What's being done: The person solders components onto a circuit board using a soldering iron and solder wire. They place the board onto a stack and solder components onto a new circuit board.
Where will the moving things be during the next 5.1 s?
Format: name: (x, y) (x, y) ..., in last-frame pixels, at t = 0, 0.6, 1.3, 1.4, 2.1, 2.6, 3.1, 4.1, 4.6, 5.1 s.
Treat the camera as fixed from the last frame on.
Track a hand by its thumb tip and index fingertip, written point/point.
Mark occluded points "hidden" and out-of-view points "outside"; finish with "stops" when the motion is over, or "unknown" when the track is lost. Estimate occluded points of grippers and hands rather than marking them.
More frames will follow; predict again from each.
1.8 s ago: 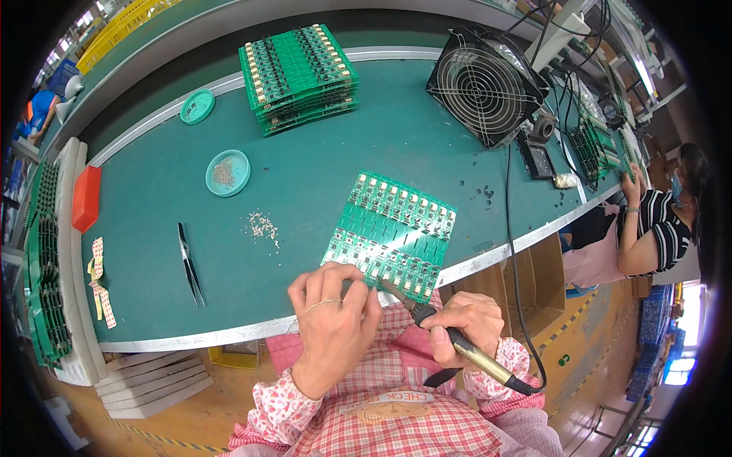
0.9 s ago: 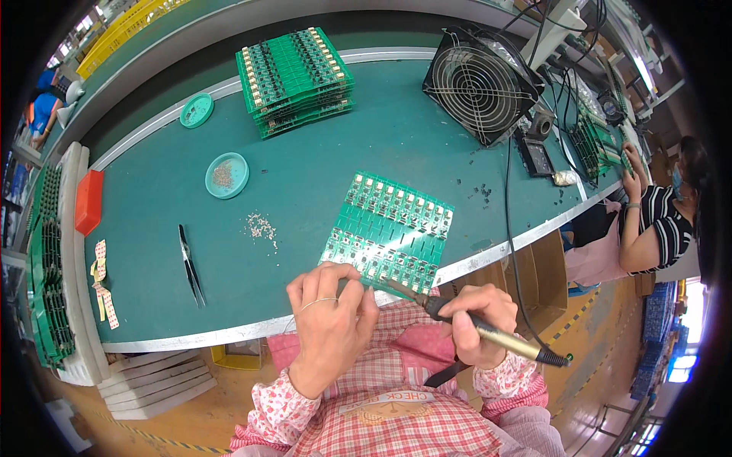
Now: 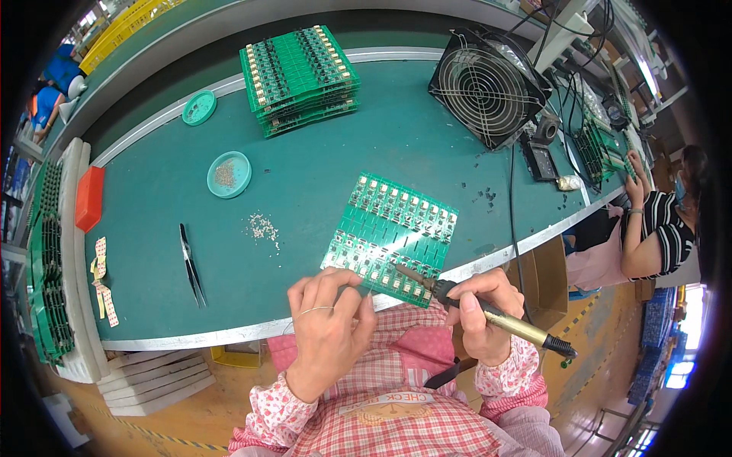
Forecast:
green circuit board panel: (392, 238) (393, 237) (389, 238) (379, 241) (374, 243) stops
soldering iron: (480, 308) (476, 265) (463, 291) (451, 294) (462, 305) (464, 337) (436, 347) (441, 351) (463, 299) (458, 302)
solder wire: (318, 307) (323, 302) (302, 327) (294, 326) (308, 346) (303, 333) (313, 330) (310, 326) (310, 321) (311, 316)
left hand: (363, 300)/(357, 303) (364, 296)/(360, 298) (346, 311)/(340, 319) (339, 313)/(333, 321) (353, 334)/(348, 342) (349, 314)/(341, 326) (354, 311)/(348, 318) (353, 312)/(348, 319) (354, 310)/(348, 315) (355, 306)/(350, 311)
right hand: (455, 297)/(455, 294) (456, 249)/(451, 263) (445, 293)/(450, 275) (431, 302)/(439, 281) (427, 316)/(436, 304) (435, 327)/(446, 317) (406, 333)/(415, 326) (416, 336)/(421, 331) (438, 285)/(442, 289) (428, 290)/(432, 291)

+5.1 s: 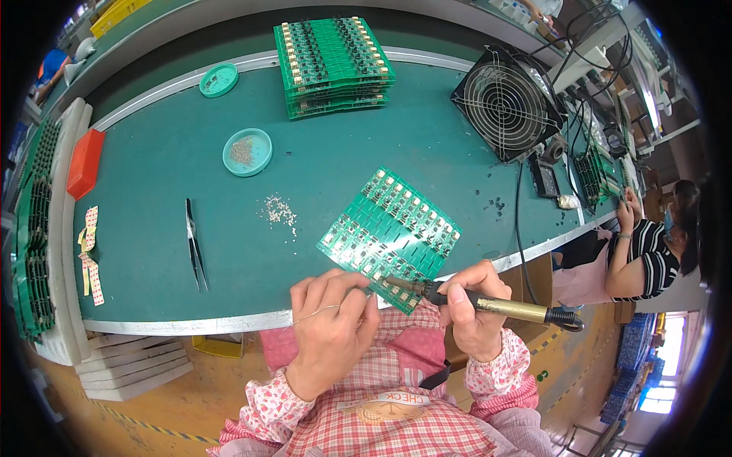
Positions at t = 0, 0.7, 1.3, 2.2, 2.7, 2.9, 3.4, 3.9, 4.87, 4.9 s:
soldering iron: (471, 302) (474, 348) (435, 363) (482, 308) (471, 325) (488, 324) (469, 355) (443, 367) (460, 363) (459, 363)
solder wire: (320, 308) (327, 316) (328, 314) (325, 310) (327, 307) (324, 310) (332, 314) stops
left hand: (366, 300)/(362, 305) (372, 308)/(371, 310) (372, 306)/(370, 308) (371, 304)/(369, 307) (372, 302)/(370, 306) (372, 306)/(371, 309) (379, 311)/(375, 312) stops
right hand: (444, 288)/(446, 289) (445, 333)/(455, 329) (415, 345)/(421, 341) (460, 296)/(460, 297) (444, 311)/(449, 310) (466, 309)/(467, 309) (444, 342)/(452, 336) (423, 352)/(429, 348) (440, 349)/(448, 343) (437, 349)/(445, 343)

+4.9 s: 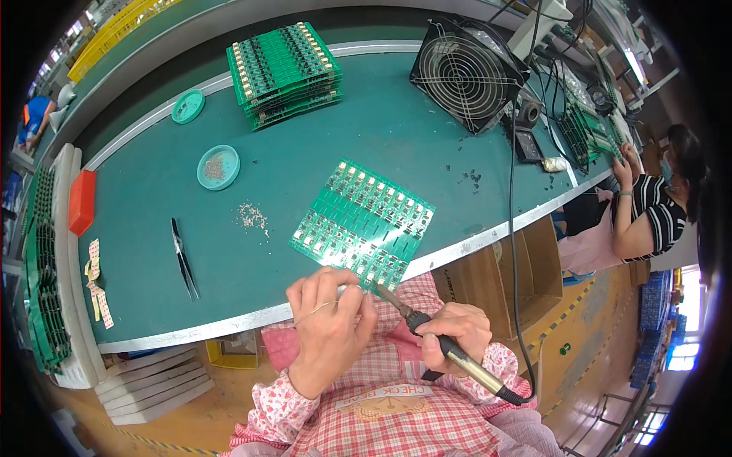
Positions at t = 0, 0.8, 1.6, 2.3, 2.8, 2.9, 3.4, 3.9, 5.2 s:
soldering iron: (446, 345) (482, 337) (453, 346) (443, 349) (442, 350) (442, 351) (430, 354) (499, 323) (442, 308)
solder wire: (319, 306) (321, 305) (315, 321) (317, 318) (317, 318) (317, 318) (318, 318) (322, 312) (348, 319)
left hand: (361, 299)/(358, 300) (372, 299)/(358, 306) (356, 307)/(352, 317) (358, 304)/(356, 313) (358, 305)/(356, 311) (358, 305)/(356, 311) (358, 306)/(358, 308) (364, 301)/(360, 310) (394, 327)/(384, 324)
right hand: (421, 332)/(427, 325) (454, 327)/(460, 323) (425, 335)/(437, 327) (417, 334)/(423, 328) (415, 334)/(424, 327) (415, 334)/(424, 327) (409, 337)/(415, 329) (480, 315)/(482, 306) (428, 326)/(423, 319)

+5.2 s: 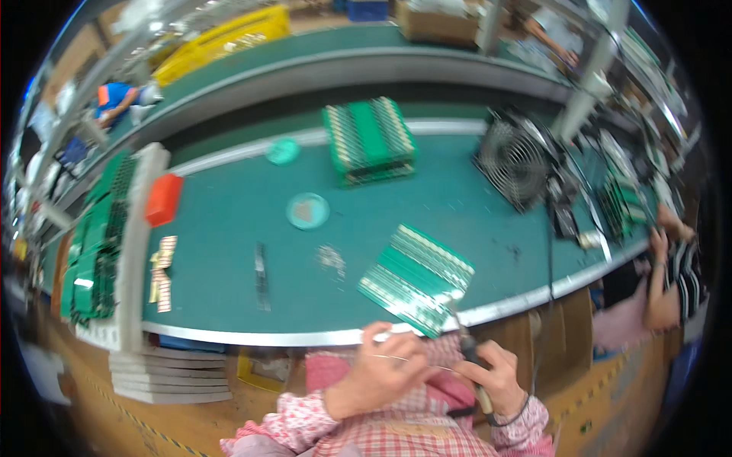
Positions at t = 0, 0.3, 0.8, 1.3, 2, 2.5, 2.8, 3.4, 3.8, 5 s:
soldering iron: (474, 361) (493, 370) (488, 388) (480, 387) (455, 401) (476, 391) (465, 396) (491, 393) (494, 389) (497, 389)
solder wire: (392, 358) (361, 354) (371, 354) (374, 354) (374, 351) (375, 350) (376, 350) (373, 349) (379, 352) (380, 348)
left hand: (429, 371)/(422, 366) (408, 361)/(400, 368) (407, 355)/(401, 362) (410, 354)/(405, 359) (410, 352)/(406, 358) (410, 351)/(408, 355) (411, 348)/(409, 352) (410, 352)/(407, 357) (415, 354)/(413, 357) (416, 351)/(412, 355)
right hand: (458, 375)/(456, 367) (469, 367)/(474, 355) (466, 378)/(475, 370) (461, 378)/(469, 369) (443, 388)/(447, 381) (464, 382)/(469, 375) (452, 382)/(457, 376) (471, 384)/(478, 376) stops

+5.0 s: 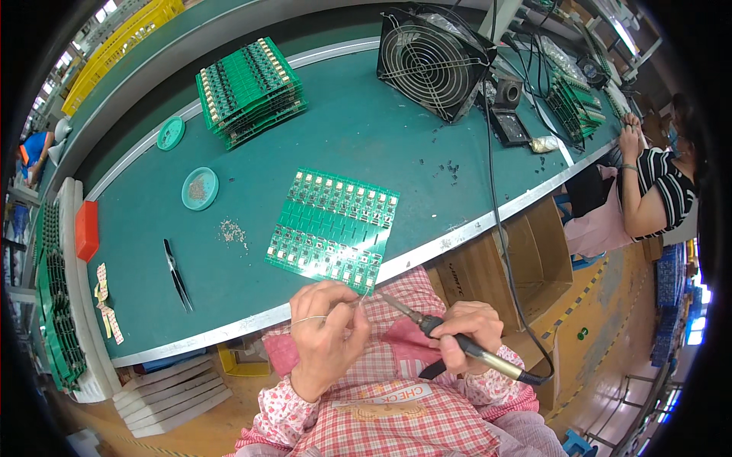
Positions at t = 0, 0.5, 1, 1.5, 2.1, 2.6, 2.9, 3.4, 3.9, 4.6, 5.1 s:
green circuit board panel: (334, 231) (334, 233) (329, 237) (329, 214) (348, 228) (342, 247) (317, 238) (325, 239) (326, 237) stops
soldering iron: (460, 340) (459, 274) (438, 234) (447, 241) (471, 234) (409, 268) (393, 263) (394, 260) (419, 303) (358, 328) (351, 329)
solder wire: (313, 318) (310, 319) (278, 307) (278, 255) (283, 189) (354, 159) (291, 307) (237, 337) (249, 334) (256, 326) (257, 325)
left hand: (357, 310)/(351, 317) (360, 304)/(344, 317) (316, 323)/(293, 320) (280, 262)/(280, 247) (285, 213)/(294, 202) (348, 189)/(339, 188) (345, 304)/(337, 303) (280, 317)/(277, 321) (283, 312)/(278, 326) (288, 308)/(281, 310) (291, 306)/(283, 310)
right hand: (433, 336)/(437, 329) (438, 268)/(441, 244) (413, 226)/(415, 191) (420, 242)/(428, 209) (437, 241)/(454, 219) (388, 269)/(394, 246) (380, 286)/(381, 275) (366, 289)/(370, 256) (383, 297)/(385, 276) (329, 314)/(326, 306) (328, 315)/(320, 310)

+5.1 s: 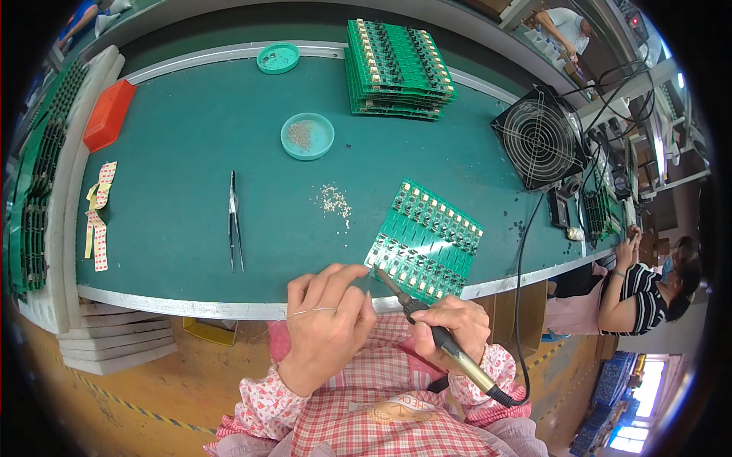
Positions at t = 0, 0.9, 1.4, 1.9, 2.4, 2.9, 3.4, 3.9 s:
soldering iron: (441, 338) (468, 336) (462, 338) (443, 336) (431, 345) (462, 342) (457, 339) (436, 350)
right hand: (412, 320)/(421, 314) (439, 323)/(450, 320) (427, 322)/(442, 316) (412, 318)/(425, 310) (406, 325)/(414, 318) (428, 326)/(440, 321) (424, 322)/(438, 316) (417, 329)/(422, 326)

